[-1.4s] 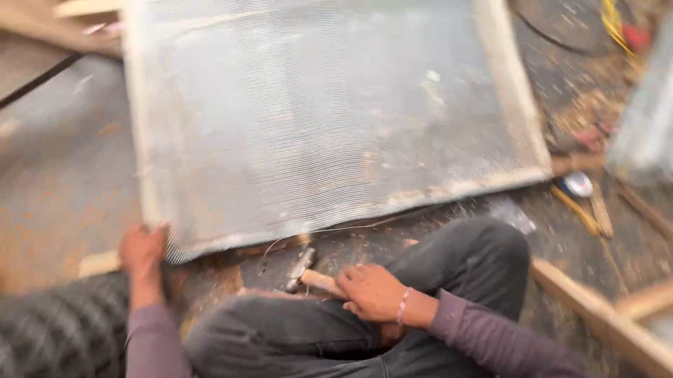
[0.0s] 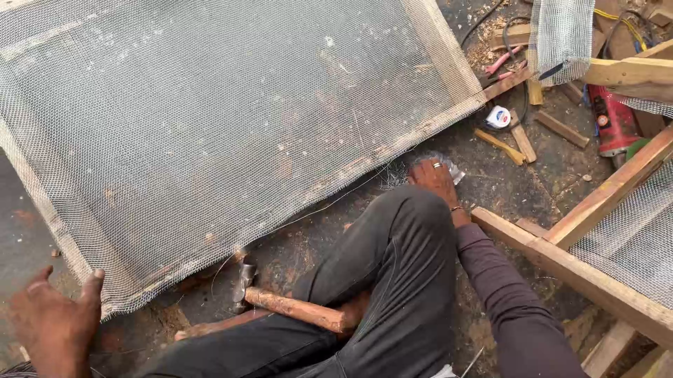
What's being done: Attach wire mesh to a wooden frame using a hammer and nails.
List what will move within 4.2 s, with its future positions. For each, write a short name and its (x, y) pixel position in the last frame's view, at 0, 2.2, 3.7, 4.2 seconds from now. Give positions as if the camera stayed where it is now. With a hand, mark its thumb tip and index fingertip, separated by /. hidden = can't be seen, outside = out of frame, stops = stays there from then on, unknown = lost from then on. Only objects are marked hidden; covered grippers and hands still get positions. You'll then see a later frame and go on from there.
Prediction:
left hand: (97, 276)/(39, 281) (89, 292)/(62, 284) (147, 334)/(141, 322) (128, 352)/(115, 344)
right hand: (410, 182)/(415, 174) outside (180, 372)/(149, 297) outside/(162, 316)

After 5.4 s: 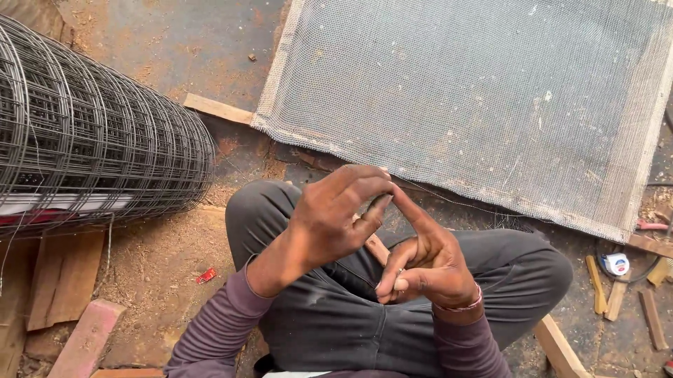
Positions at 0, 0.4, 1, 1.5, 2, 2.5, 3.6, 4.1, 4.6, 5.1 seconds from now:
small metal nail: (401, 273) (402, 277) (404, 286) (434, 293) (412, 294) (419, 302) hidden hidden hidden hidden
left hand: (388, 199)/(385, 182) (382, 211)/(392, 185) (388, 211)/(387, 195) (393, 214)/(399, 196) (394, 216)/(398, 198) (394, 223)/(395, 203) (378, 217)/(389, 199) (377, 210)/(383, 198) (366, 251)/(375, 233) (366, 279)/(376, 255)
right hand: (400, 280)/(392, 191) (403, 282)/(397, 191) (403, 295)/(394, 197) (440, 301)/(399, 204) (415, 300)/(397, 200) (424, 312)/(399, 211) (403, 285)/(394, 199) (393, 274)/(393, 190) (397, 292)/(387, 221) (395, 253)/(406, 192)

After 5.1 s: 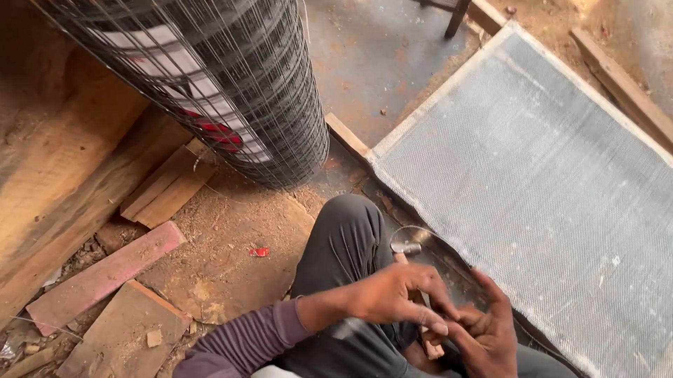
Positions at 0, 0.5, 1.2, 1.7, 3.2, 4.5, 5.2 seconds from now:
wooden-handled hammer: (408, 271) (408, 271) (438, 251) (455, 248) (443, 257) (458, 182) (437, 167)
small metal nail: hidden (418, 255) (396, 132) (390, 141) (388, 150) hidden (390, 147)
left hand: (439, 323)/(452, 309) (426, 260)/(431, 259) (398, 134)/(400, 127) (387, 140)/(393, 138) (381, 146)/(386, 148) (384, 157)/(406, 131) (383, 152)/(398, 115)
right hand: (447, 322)/(478, 275) (445, 295)/(455, 256) (428, 280)/(439, 253) (431, 280)/(441, 254) (419, 283)/(430, 261) (421, 205)/(423, 193) (404, 191)/(411, 179)

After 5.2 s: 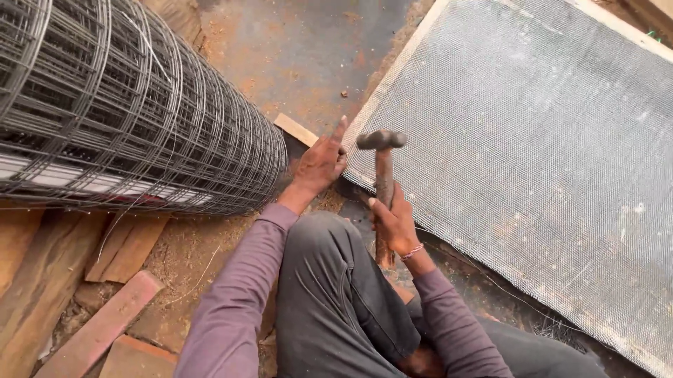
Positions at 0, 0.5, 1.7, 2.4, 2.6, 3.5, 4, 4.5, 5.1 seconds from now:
wooden-handled hammer: (384, 189) (376, 193) (385, 188) (391, 177) (385, 153) (376, 162) (395, 156) (379, 173) (370, 190)
left hand: (342, 159)/(341, 119) (341, 160)/(340, 123) (318, 151)/(320, 124) (315, 159)/(318, 127) stops
right hand: (370, 203)/(378, 184) (371, 203)/(377, 190) (371, 204)/(378, 196) (378, 193)/(385, 185) (371, 171)/(380, 159) (369, 170)/(378, 164) (375, 172)/(377, 165) (373, 180)/(377, 173) (359, 204)/(373, 180)

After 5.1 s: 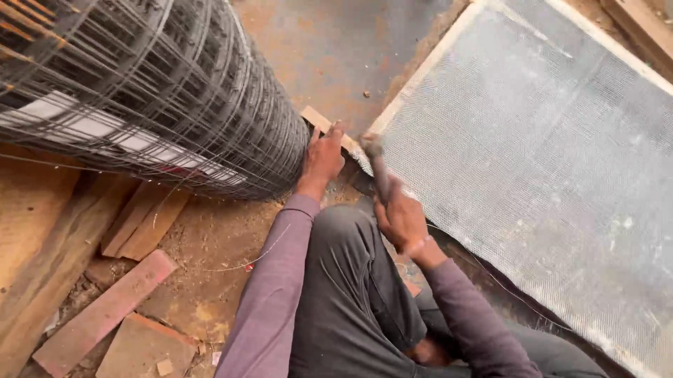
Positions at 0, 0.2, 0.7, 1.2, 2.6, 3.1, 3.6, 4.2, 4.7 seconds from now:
wooden frame covered with wire mesh: (547, 168) (547, 168) (547, 168) outside outside (611, 288) outside outside outside
wooden-handled hammer: (383, 187) (375, 179) (416, 290) (384, 304) stops
left hand: (333, 149)/(341, 124) (335, 153)/(341, 121) (336, 139)/(348, 124) (320, 152)/(330, 143) outside/(400, 350) unknown
right hand: (376, 197)/(391, 176) (377, 195)/(393, 175) (425, 312)/(433, 298) (490, 301)/(477, 298) unknown

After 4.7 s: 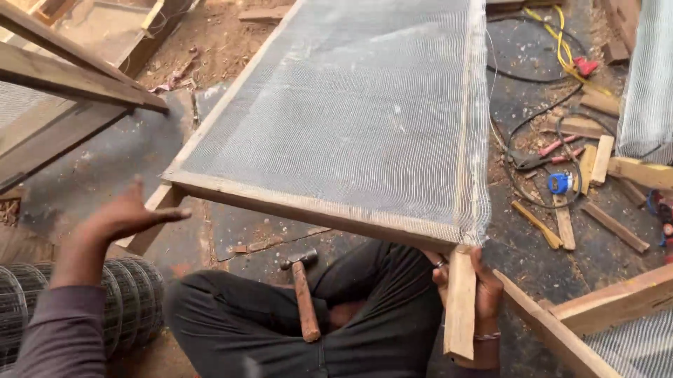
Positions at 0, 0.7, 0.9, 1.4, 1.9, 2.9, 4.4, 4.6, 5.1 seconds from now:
wooden frame covered with wire mesh: (363, 110) (333, 117) (309, 131) (291, 126) (277, 79) (312, 122) (267, 129) stops
wooden-handled hammer: (304, 294) (304, 294) (304, 294) (304, 294) (304, 294) (304, 294) (262, 280) (267, 271) (274, 279)
small metal nail: hidden hidden hidden hidden hidden hidden hidden (216, 313) (198, 181)
left hand: (184, 215)/(145, 180) (150, 252)/(134, 240) (131, 291)/(108, 287) (148, 313)/(126, 305) (161, 239)/(148, 238) (217, 250)/(204, 246) (228, 353)/(262, 324) (203, 318)/(208, 316) (200, 181)/(203, 174)
right hand: (477, 250)/(453, 239) (471, 265)/(459, 252) (454, 278)/(443, 260) (478, 216)/(463, 210) (456, 146)/(435, 140) (432, 203)/(448, 183) (273, 286)/(283, 257) (279, 293)/(292, 255) (284, 295)/(287, 255)

